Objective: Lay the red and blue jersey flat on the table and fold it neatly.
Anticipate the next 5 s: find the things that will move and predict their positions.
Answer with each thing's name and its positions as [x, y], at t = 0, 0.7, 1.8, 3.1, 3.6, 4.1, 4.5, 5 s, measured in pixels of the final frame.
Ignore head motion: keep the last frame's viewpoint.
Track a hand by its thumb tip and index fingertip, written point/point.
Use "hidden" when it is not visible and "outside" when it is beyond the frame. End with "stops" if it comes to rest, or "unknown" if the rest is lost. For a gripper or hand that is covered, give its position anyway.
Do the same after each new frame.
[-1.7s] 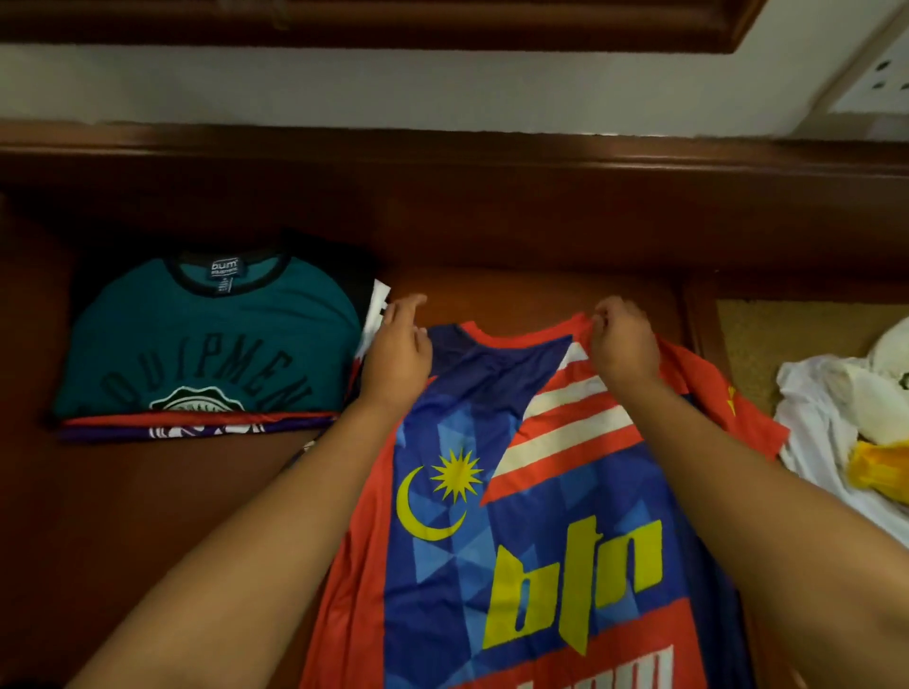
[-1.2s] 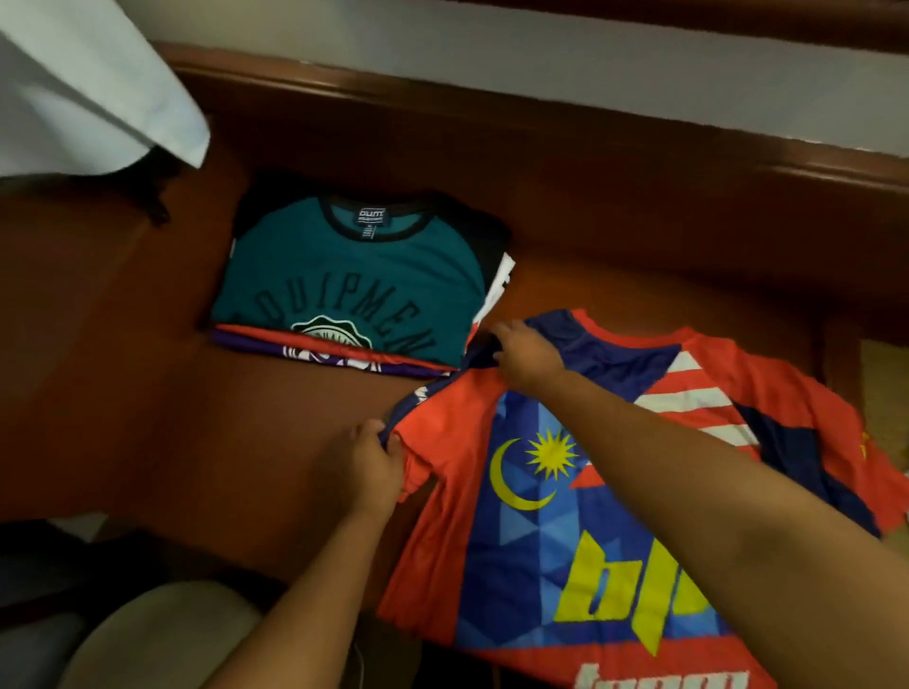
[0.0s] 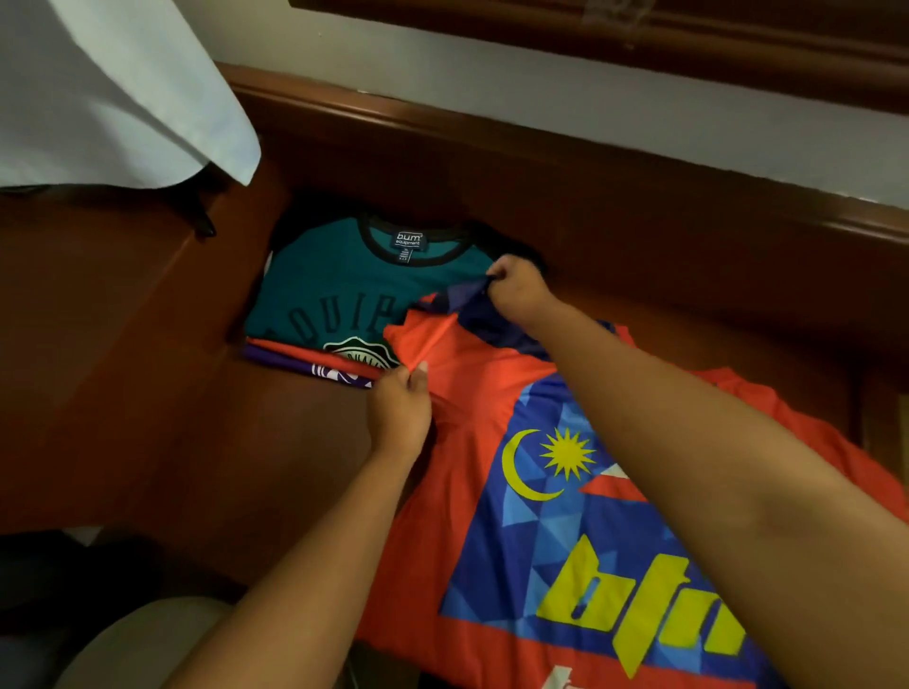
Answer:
red and blue jersey: [604, 540] [636, 561] [636, 554] [663, 521] [664, 525] [659, 526] [663, 515] [654, 507]
left hand: [420, 365]/[417, 394] [558, 405]/[558, 397] [619, 390]/[614, 353] [575, 458]/[554, 424] [554, 459]/[552, 453] [572, 407]/[564, 386] [586, 365]/[571, 330] [574, 321]/[576, 310]
right hand: [496, 290]/[488, 284] [654, 479]/[647, 473] [728, 432]/[761, 403] [648, 361]/[654, 345] [641, 333]/[645, 329] [702, 366]/[697, 335] [726, 355]/[748, 338] [649, 396]/[679, 409]

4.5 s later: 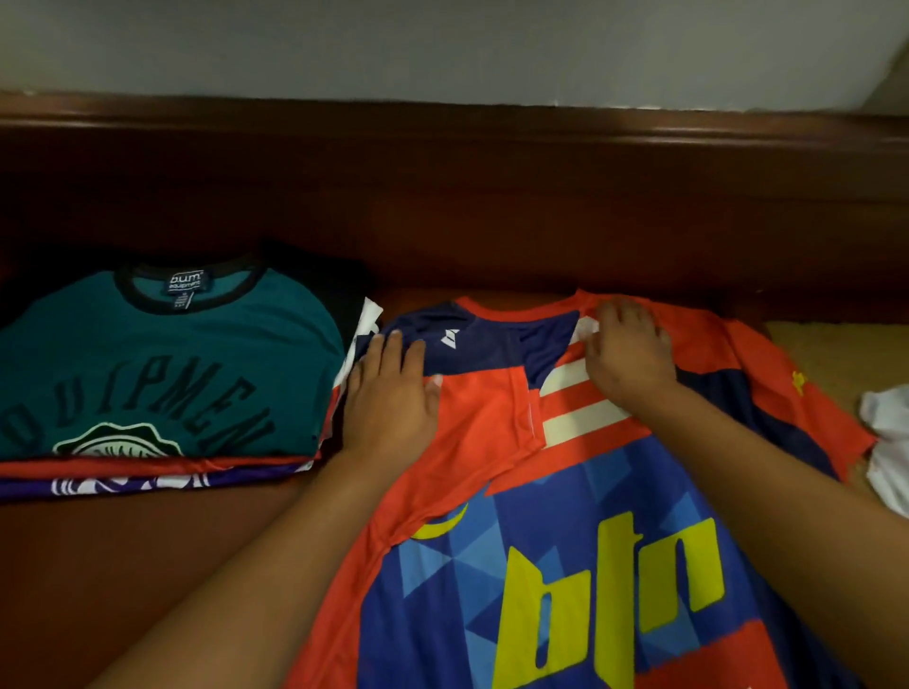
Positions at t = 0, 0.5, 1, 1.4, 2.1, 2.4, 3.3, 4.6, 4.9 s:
red and blue jersey: [575, 540] [563, 532] [553, 539] [561, 546] [560, 546] [565, 551] [581, 638] outside outside
left hand: [433, 378]/[412, 342] [417, 332]/[421, 320] [409, 280]/[404, 266] [420, 323]/[414, 315] [394, 330]/[396, 315] [397, 312]/[400, 289] outside outside outside
right hand: [587, 326]/[606, 303] [517, 395]/[558, 402] [537, 427]/[540, 402] [533, 369]/[530, 360] [529, 413]/[560, 421] [569, 419]/[569, 413] [363, 596]/[390, 606] [315, 660]/[342, 619] [369, 688]/[377, 599]

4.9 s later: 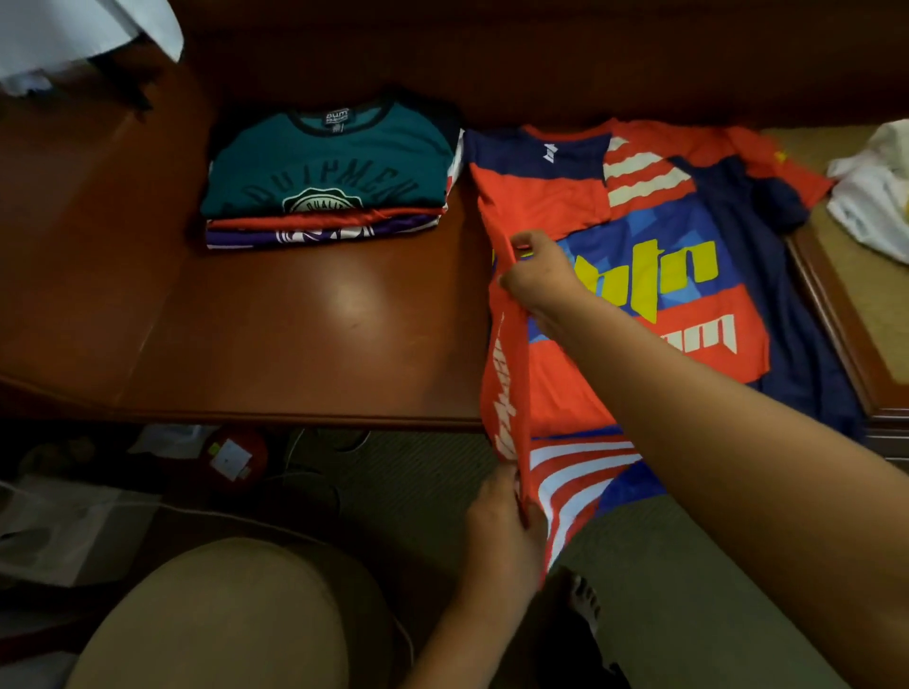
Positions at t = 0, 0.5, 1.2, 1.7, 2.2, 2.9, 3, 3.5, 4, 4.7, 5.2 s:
red and blue jersey: [646, 298] [651, 300] [648, 294] [659, 272] [634, 284] [650, 260] [645, 267] [637, 271] [661, 256] [659, 274] [670, 277]
left hand: [544, 492]/[537, 461] [487, 358]/[487, 337] [495, 370]/[480, 333] [496, 265]/[488, 247] [500, 216]/[493, 192] [529, 351]/[512, 325] [532, 371]/[515, 344] [547, 335]/[528, 334] [536, 342]/[532, 326] [576, 313]/[560, 294] [744, 155]/[736, 151]
right hand: [506, 279]/[505, 243] [568, 466]/[565, 452] [600, 474]/[589, 464] [590, 241]/[578, 238] [597, 153]/[613, 154] [556, 246]/[561, 270] [555, 243]/[559, 269] [557, 214]/[554, 230] [599, 227]/[604, 228] [690, 322]/[699, 299] [807, 200]/[814, 219]

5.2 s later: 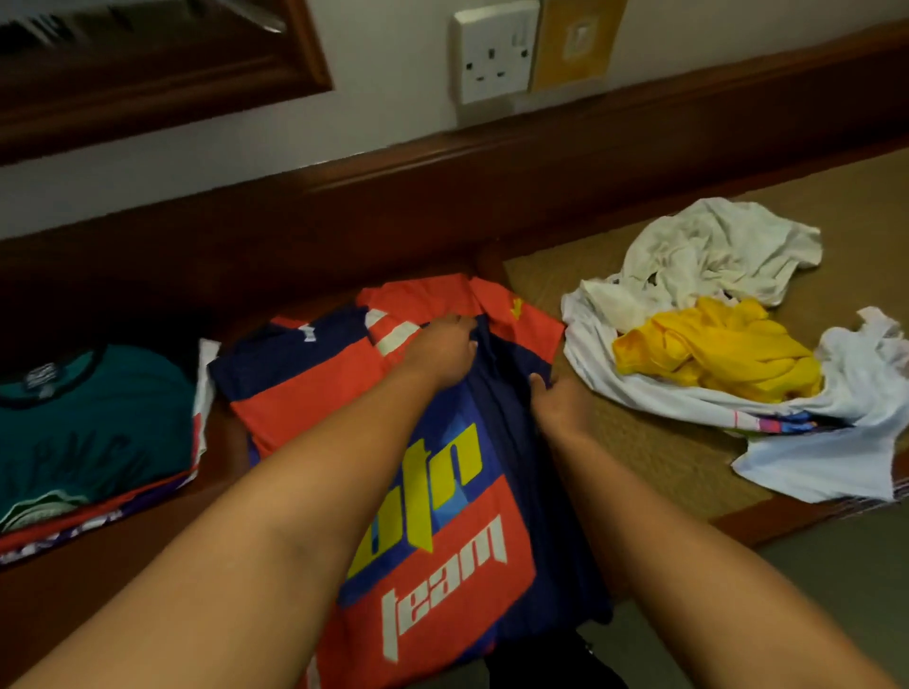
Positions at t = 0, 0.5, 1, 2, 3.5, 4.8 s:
red and blue jersey: [433, 483] [433, 458] [385, 485] [393, 489] [395, 562] [396, 557]
left hand: [470, 341]/[469, 325] [524, 294]/[525, 292] [351, 300]/[358, 299] [343, 361]/[324, 359] [483, 574]/[487, 569] outside
right hand: [533, 375]/[551, 375] [538, 353]/[541, 352] [356, 413]/[343, 401] [502, 482]/[493, 460] outside/[527, 673] [567, 681]/[573, 682]

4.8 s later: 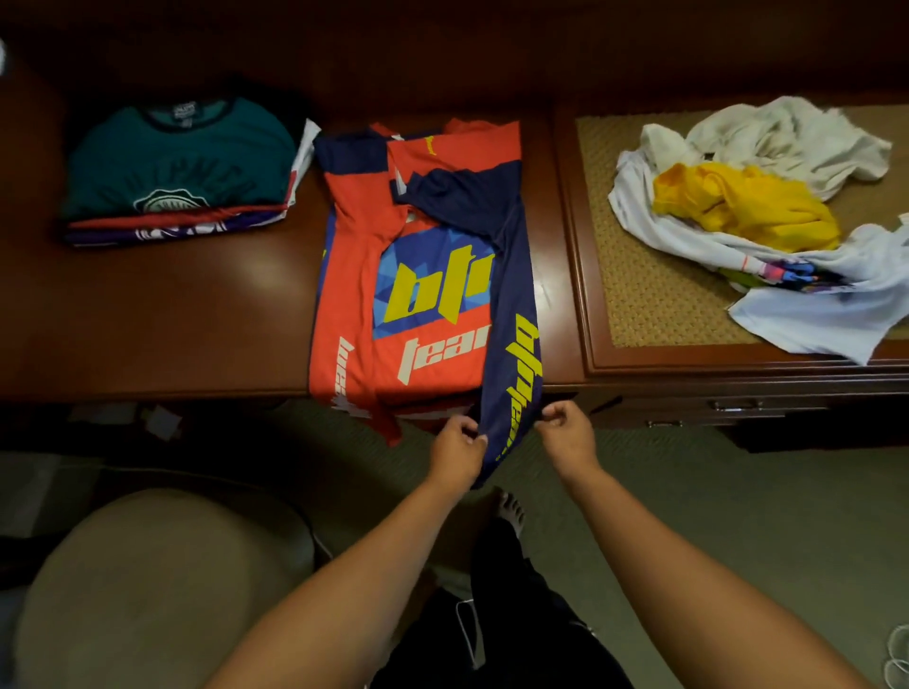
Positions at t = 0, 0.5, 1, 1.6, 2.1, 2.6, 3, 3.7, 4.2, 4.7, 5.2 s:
red and blue jersey: [429, 291] [419, 298] [422, 276] [422, 271] [421, 263] [419, 265] [423, 264] [415, 298] [426, 286] [430, 302] [420, 364]
left hand: [483, 437]/[479, 432] [458, 420]/[461, 416] [473, 300]/[481, 300] [466, 263]/[464, 270] [469, 208]/[473, 210] [463, 212]/[459, 213] [450, 284]/[440, 261] [329, 431]/[322, 409] [348, 420]/[338, 417] [360, 456]/[351, 451] [345, 530]/[343, 515]
right hand: [536, 427]/[541, 420] [533, 419]/[529, 414] [540, 301]/[531, 299] [528, 258]/[528, 260] [505, 284]/[505, 256] [495, 287]/[503, 267] [492, 298]/[509, 268] [520, 415]/[536, 397] [517, 424]/[523, 408] [499, 460]/[503, 443] [506, 530]/[508, 526]

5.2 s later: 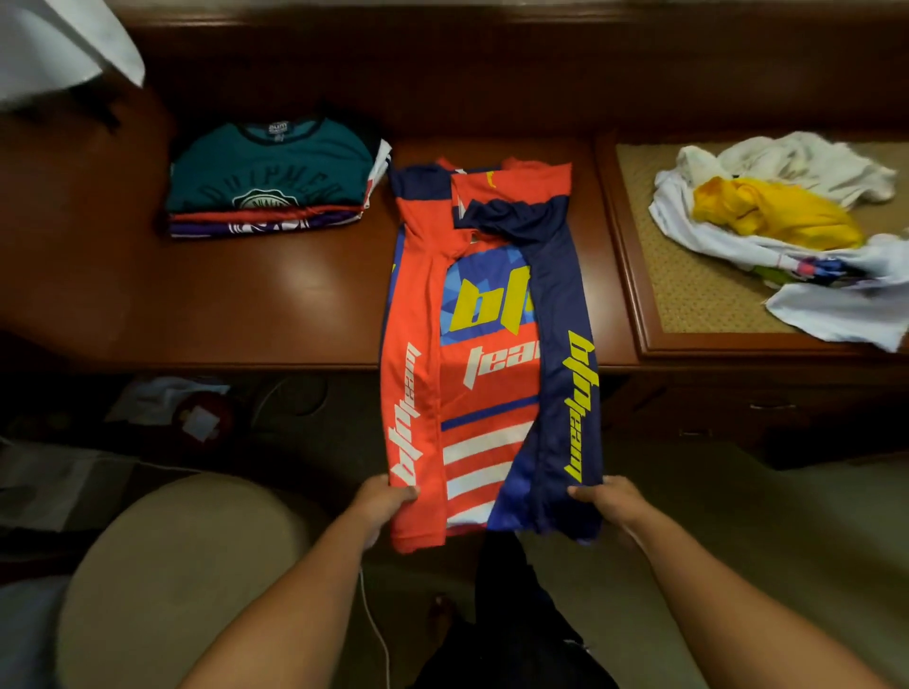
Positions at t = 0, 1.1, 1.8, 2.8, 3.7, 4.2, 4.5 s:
red and blue jersey: [490, 341] [490, 303] [490, 268] stops
left hand: [420, 492]/[413, 482] [408, 363]/[416, 362] [420, 295]/[412, 271] [398, 344]/[387, 319] [374, 374]/[374, 378] [395, 373]/[389, 376] [386, 367]/[384, 362]
right hand: [571, 496]/[573, 493] [600, 355]/[596, 354] [560, 282]/[544, 256] [559, 320]/[560, 299] [602, 372]/[603, 372] [587, 373]/[588, 376] [595, 366]/[599, 362]

